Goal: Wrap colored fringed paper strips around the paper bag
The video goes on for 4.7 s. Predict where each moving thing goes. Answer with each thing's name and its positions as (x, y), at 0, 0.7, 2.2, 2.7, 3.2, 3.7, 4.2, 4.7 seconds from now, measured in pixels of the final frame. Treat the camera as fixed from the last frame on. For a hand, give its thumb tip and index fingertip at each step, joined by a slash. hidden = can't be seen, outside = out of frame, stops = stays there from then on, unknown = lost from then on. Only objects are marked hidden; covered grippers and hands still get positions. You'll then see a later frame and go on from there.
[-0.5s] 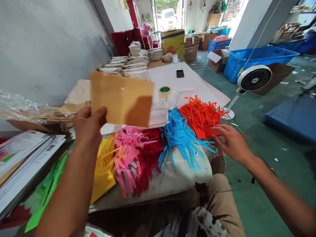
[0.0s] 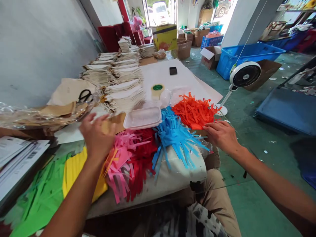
brown cardboard sheet: (113, 124) (106, 129) stops
orange fringed paper strip: hidden hidden (208, 118) (226, 113) outside (314, 148) (308, 143) (305, 178)
stack of orange fringed paper: (196, 112) (196, 112) (194, 111) (192, 107) (204, 119) (199, 97) (199, 111) (199, 111)
left hand: (116, 125)/(109, 116) (194, 123)/(195, 122) (191, 116)/(193, 115) (180, 98)/(179, 99) (196, 133)/(201, 130) (197, 82)/(197, 82) (198, 127)/(204, 123) (286, 155)/(279, 155)
right hand: (206, 130)/(203, 128) (213, 125)/(207, 122) (213, 120)/(214, 122) (255, 125)/(258, 124) outside outside outside outside/(303, 154)

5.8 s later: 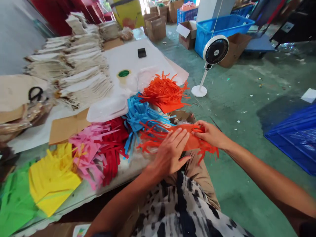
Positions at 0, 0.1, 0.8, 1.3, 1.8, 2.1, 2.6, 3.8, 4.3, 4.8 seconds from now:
left hand: (187, 155)/(189, 134) (189, 157)/(192, 139) (176, 145)/(176, 148) (173, 139)/(171, 144) (175, 138)/(175, 133) (191, 154)/(191, 142) (193, 156)/(192, 146) (174, 154)/(179, 148) (184, 155)/(189, 147) (177, 144)/(176, 146)
right hand: (191, 133)/(193, 130) (195, 132)/(195, 124) (194, 140)/(191, 141) (192, 136)/(195, 137) (191, 136)/(194, 133) (191, 135)/(194, 133) (199, 152)/(188, 144) (199, 150)/(190, 144) (203, 148)/(195, 145) (200, 140)/(200, 142)

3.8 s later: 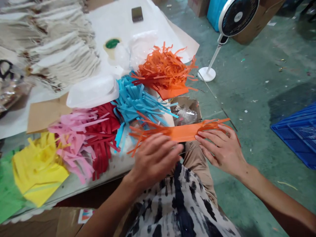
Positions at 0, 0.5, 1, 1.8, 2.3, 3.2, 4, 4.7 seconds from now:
orange fringed paper strip: (183, 133) (189, 140) (189, 137) (188, 136) (196, 136) (192, 136) stops
left hand: (173, 152)/(179, 146) (185, 152)/(192, 144) (177, 139)/(176, 141) (177, 136)/(175, 134) (186, 140)/(192, 137) (188, 143)/(192, 140) (180, 133)/(178, 137) (181, 136)/(186, 136)
right hand: (203, 147)/(193, 140) (209, 145)/(199, 142) (206, 136)/(205, 137) (202, 133)/(208, 134) (231, 138)/(225, 133) (202, 143)/(196, 139) (201, 132)/(205, 134) (204, 142)/(193, 138)

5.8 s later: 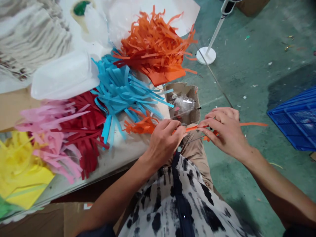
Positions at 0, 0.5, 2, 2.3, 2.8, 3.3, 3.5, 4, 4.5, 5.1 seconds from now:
orange fringed paper strip: (192, 128) (189, 129) (190, 150) (190, 161) (161, 205) (115, 194) (87, 180) (54, 177) (62, 181) (72, 187)
left hand: (184, 132)/(184, 131) (179, 129)/(174, 136) (187, 156)/(190, 149) (198, 171)/(190, 176) (173, 195)/(169, 182) (116, 171)/(127, 163) (69, 152)/(83, 138) (30, 146)/(51, 143) (61, 164)/(69, 160) (85, 180)/(88, 179)
right hand: (201, 128)/(200, 126) (199, 127)/(201, 126) (206, 149)/(197, 154) (206, 155)/(192, 164) (169, 172)/(172, 177) (115, 154)/(124, 164) (46, 119)/(69, 124) (76, 75)/(81, 77) (66, 160)/(74, 158) (90, 179)/(100, 176)

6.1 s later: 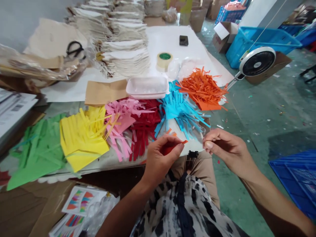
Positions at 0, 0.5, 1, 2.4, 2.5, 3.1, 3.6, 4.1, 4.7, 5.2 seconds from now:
orange fringed paper strip: hidden (205, 145) (169, 119) hidden hidden (187, 168) (188, 171) (192, 169) (212, 164) (252, 151)
left hand: (185, 144)/(181, 146) (188, 145)/(185, 146) (182, 137)/(179, 141) (171, 146)/(170, 147) (177, 150)/(175, 151) (187, 162)/(189, 164) (190, 166)/(193, 170) (192, 168)/(195, 172) (201, 165)/(199, 153) (214, 158)/(211, 165)
right hand: (204, 143)/(204, 146) (200, 173)/(202, 176) (206, 140)/(203, 141) (173, 145)/(169, 143) (180, 150)/(177, 149) (196, 162)/(196, 158) (199, 166)/(199, 162) (201, 168)/(204, 170) (205, 167)/(203, 164) (219, 157)/(218, 160)

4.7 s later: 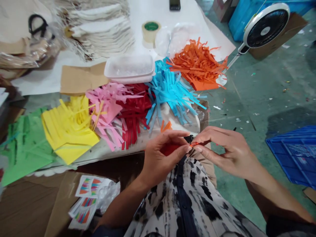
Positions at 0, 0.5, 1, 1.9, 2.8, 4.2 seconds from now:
orange fringed paper strip: hidden hidden (282, 61) (247, 58) stops
orange fringed paper strip: hidden hidden hidden hidden (207, 65) outside
left hand: (191, 148)/(189, 136) (207, 140)/(204, 148) (214, 118)/(210, 119) (200, 79)/(200, 83) (193, 69)/(197, 70) (196, 51)/(201, 51)
right hand: (196, 149)/(194, 147) (212, 138)/(211, 142) outside (208, 83)/(204, 82) (215, 65)/(213, 66) outside

